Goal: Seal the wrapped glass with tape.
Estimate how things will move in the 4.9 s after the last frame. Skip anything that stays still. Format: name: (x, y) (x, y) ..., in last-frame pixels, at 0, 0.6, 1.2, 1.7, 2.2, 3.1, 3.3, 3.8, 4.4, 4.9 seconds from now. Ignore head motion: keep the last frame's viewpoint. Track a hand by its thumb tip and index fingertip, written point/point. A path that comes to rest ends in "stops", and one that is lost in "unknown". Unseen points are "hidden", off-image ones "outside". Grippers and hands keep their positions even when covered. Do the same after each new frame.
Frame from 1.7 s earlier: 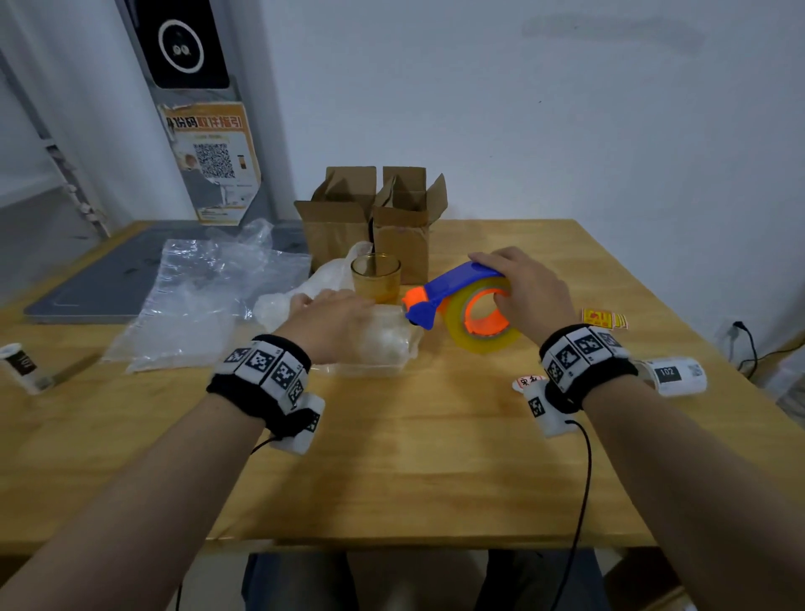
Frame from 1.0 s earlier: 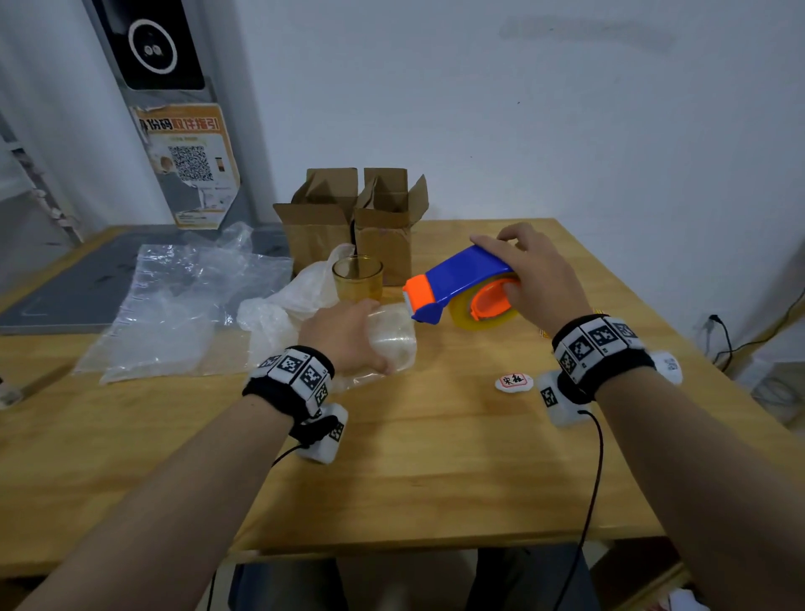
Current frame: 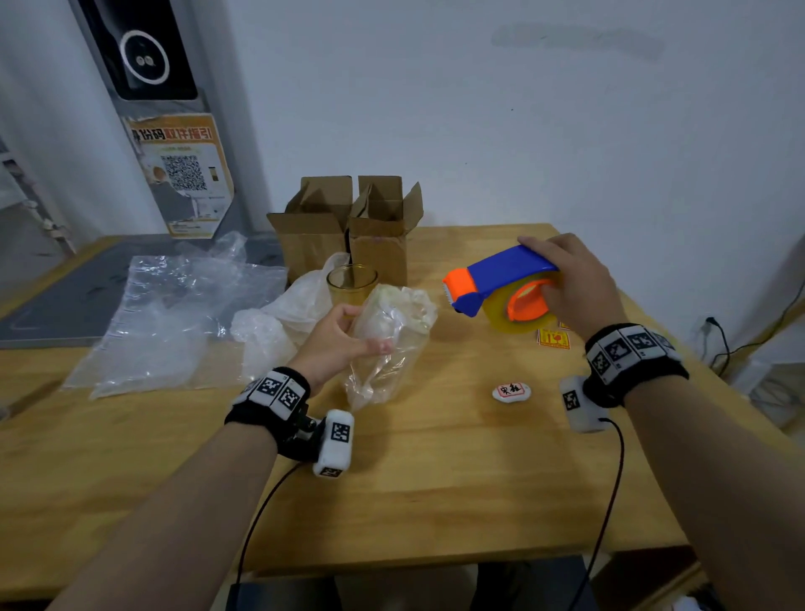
blue and orange tape dispenser: (509, 289) (447, 296) (422, 295) (456, 280) (483, 299) (476, 302) (475, 302) (476, 307) (470, 317) (460, 314)
bubble-wrapped glass: (390, 338) (363, 328) (372, 339) (385, 337) (381, 340) (383, 350) (385, 350) (400, 353) (415, 358) (421, 360)
left hand: (395, 353)/(371, 319) (368, 328)/(335, 313) (380, 342)/(353, 265) (385, 335)/(356, 299) (377, 328)/(360, 282) (366, 349)/(384, 325) (365, 348)/(382, 324) (408, 345)/(393, 319) (412, 340)/(424, 306) (413, 342)/(424, 316)
right hand: (553, 289)/(524, 240) (480, 303)/(467, 249) (457, 298)/(436, 252) (496, 280)/(469, 235) (521, 294)/(485, 256) (508, 271)/(460, 264) (499, 270)/(454, 260) (516, 297)/(463, 267) (490, 283)/(449, 277) (453, 272)/(431, 268)

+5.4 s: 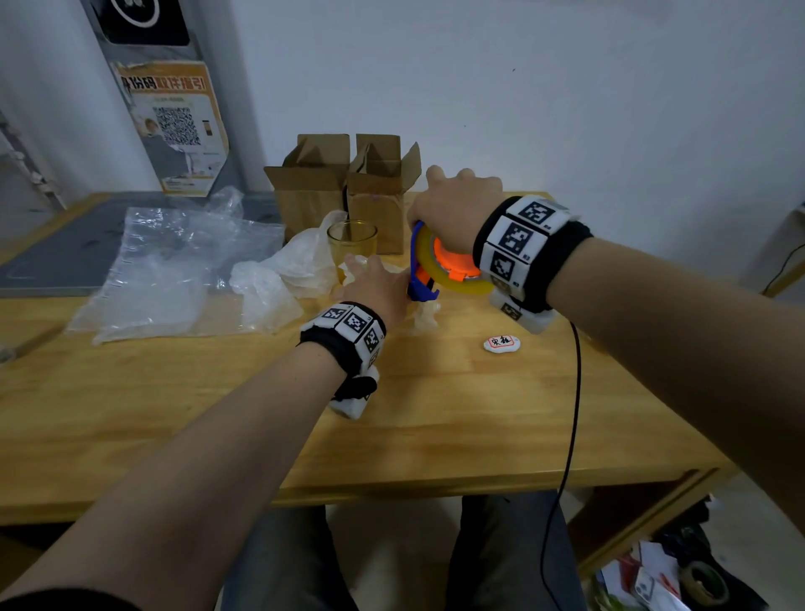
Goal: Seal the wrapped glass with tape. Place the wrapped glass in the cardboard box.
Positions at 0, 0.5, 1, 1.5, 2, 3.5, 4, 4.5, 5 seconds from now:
blue and orange tape dispenser: (444, 262) (475, 260) (474, 258) (472, 258) (463, 263) (470, 253) (477, 259) stops
bubble-wrapped glass: (413, 311) (414, 305) (412, 309) (410, 309) (413, 310) (410, 299) (395, 301) (374, 302) (417, 202)
left hand: (402, 295)/(410, 283) (405, 287)/(420, 260) (410, 284)/(430, 261) (403, 278)/(424, 258) (406, 279)/(422, 273) (408, 278)/(416, 272) (379, 264)/(409, 250) (355, 288)/(350, 290) (345, 157)/(364, 164)
right hand: (441, 222)/(417, 218) (493, 226)/(453, 210) (490, 215)/(451, 210) (485, 216)/(450, 214) (469, 211)/(436, 214) (471, 247)/(475, 249) (424, 263)/(423, 242) (403, 335)/(395, 278) (420, 236)/(448, 192)

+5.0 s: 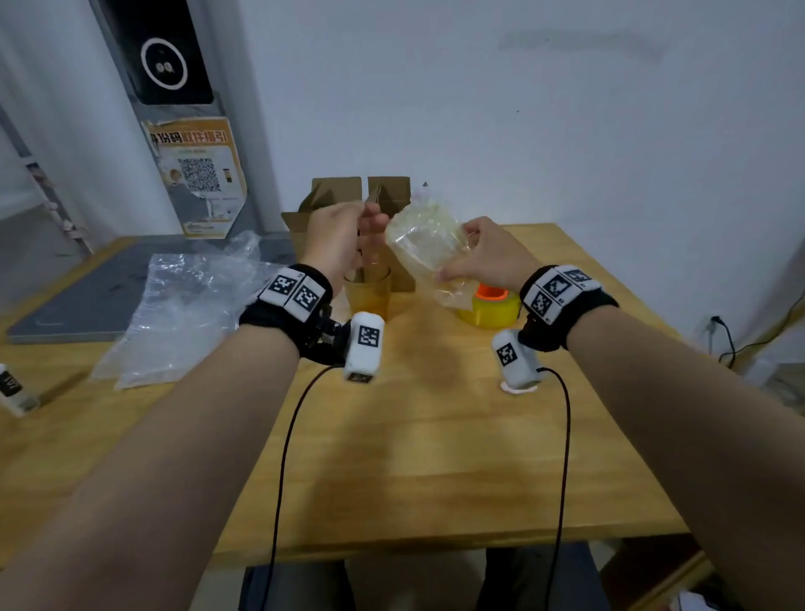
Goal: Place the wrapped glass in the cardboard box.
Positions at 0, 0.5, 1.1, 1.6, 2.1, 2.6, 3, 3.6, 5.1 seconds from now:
bubble-wrapped glass: (430, 247) (437, 146) (427, 169) (429, 174) (447, 180) (472, 170) (487, 139) (447, 246) (412, 286)
brown cardboard box with torn label: (391, 208) (391, 208) (391, 208) (398, 225) (408, 207) (423, 179) (444, 191) (450, 276) (431, 302)
left hand: (360, 207)/(379, 212) (364, 214)/(363, 220) (355, 184)/(326, 182) (386, 219)/(354, 192) (381, 206)/(380, 203) (398, 184)/(405, 198) (407, 202)/(406, 206) (398, 255)/(398, 256) (340, 244)/(365, 250)
right hand: (435, 279)/(460, 235) (435, 149)/(433, 169) (432, 159)/(423, 184) (434, 164)/(428, 185) (452, 168)/(445, 191) (470, 170)/(467, 182) (483, 138)/(486, 157) (457, 243)/(470, 247) (492, 297)/(503, 288)

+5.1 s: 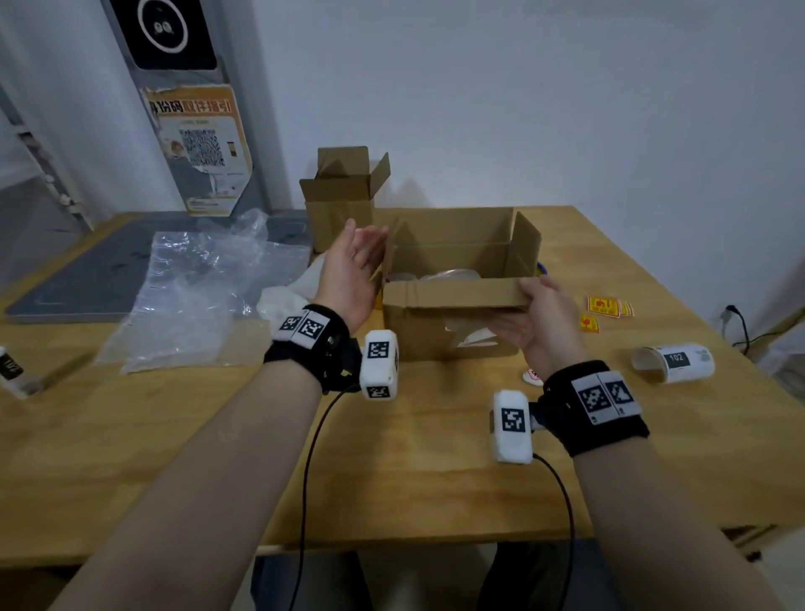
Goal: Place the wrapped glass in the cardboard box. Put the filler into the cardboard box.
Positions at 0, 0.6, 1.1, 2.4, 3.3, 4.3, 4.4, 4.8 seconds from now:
small crumpled plastic wrap filler: (279, 305) (272, 314) (427, 200) (482, 265) hidden hidden hidden (498, 265)
white foam sheet filler: (309, 277) (309, 277) (309, 277) (309, 277) (338, 271) (333, 220) (346, 200) (416, 220)
left hand: (358, 225)/(384, 232) (300, 316)/(297, 299) (416, 183)/(408, 164) (454, 265)/(461, 278) (327, 306)/(328, 300) (316, 167)/(302, 154) (326, 149)/(314, 130) (422, 155)/(420, 136)
right hand: (519, 284)/(529, 275) (520, 279)/(527, 267) (504, 183)/(521, 143) (482, 244)/(487, 262) (447, 272)/(453, 288) (441, 265)/(445, 276) (439, 247)/(446, 228) (484, 194)/(475, 188)

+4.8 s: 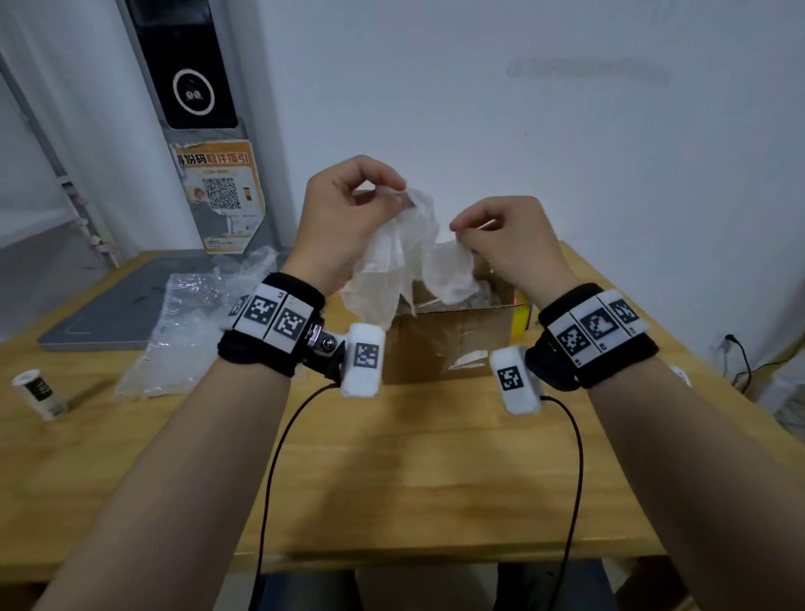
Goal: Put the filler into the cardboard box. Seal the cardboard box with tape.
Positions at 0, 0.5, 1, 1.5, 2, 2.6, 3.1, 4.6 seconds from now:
white foam sheet filler: (402, 256) (414, 226) (443, 223) (458, 282) (446, 289) (451, 284) stops
left hand: (405, 203)/(400, 189) (375, 174)/(369, 154) (407, 208)/(395, 166) (443, 298)/(427, 317) (404, 301)/(407, 313) (434, 305)/(421, 318) (364, 251)/(366, 248) (436, 293)/(444, 263)
right hand: (461, 233)/(452, 228) (492, 211)/(475, 214) (525, 167)/(511, 166) (460, 283)/(469, 294) (493, 289)/(471, 295) (455, 298)/(472, 327) (518, 242)/(512, 238) (486, 293)/(471, 279)

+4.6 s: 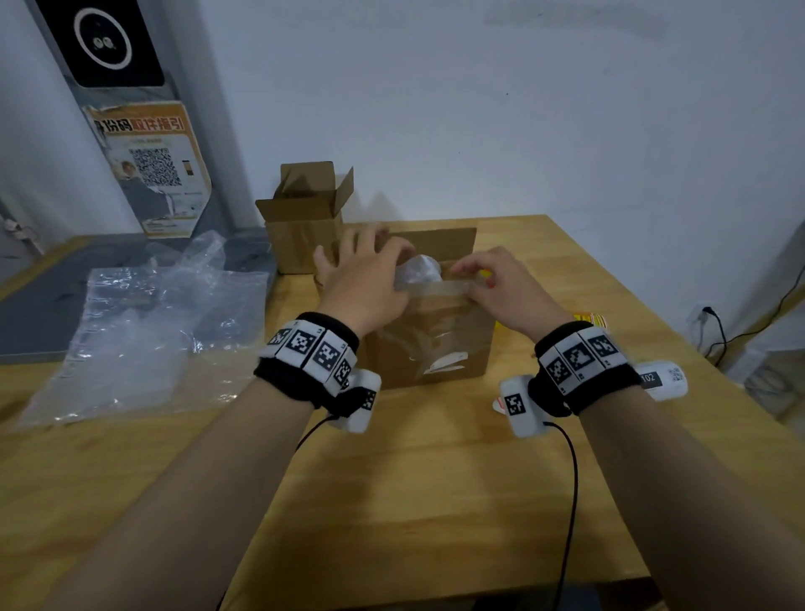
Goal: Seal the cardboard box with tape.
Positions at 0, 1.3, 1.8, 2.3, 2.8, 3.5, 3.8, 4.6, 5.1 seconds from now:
blue and orange tape dispenser: (485, 276) (485, 276) (485, 276) (485, 276) (485, 289) (473, 201) (442, 248) (451, 249) (450, 249)
brown cardboard box with torn label: (425, 316) (423, 323) (412, 335) (423, 330) (420, 330) (438, 341) (423, 344) stops
left hand: (405, 289)/(415, 252) (402, 285)/(404, 273) (406, 297)/(387, 311) (427, 291)/(393, 307) (417, 290)/(383, 295) (427, 299)/(415, 291) (397, 306)/(401, 292) (379, 192)/(400, 228) (368, 197)/(398, 239)
right hand: (464, 286)/(447, 271) (433, 283)/(430, 272) (428, 300)/(430, 294) (497, 280)/(500, 278) (484, 290)/(502, 296) (498, 209)/(497, 172) (472, 240)/(460, 196) (488, 253)/(486, 200) (486, 252)/(487, 199)

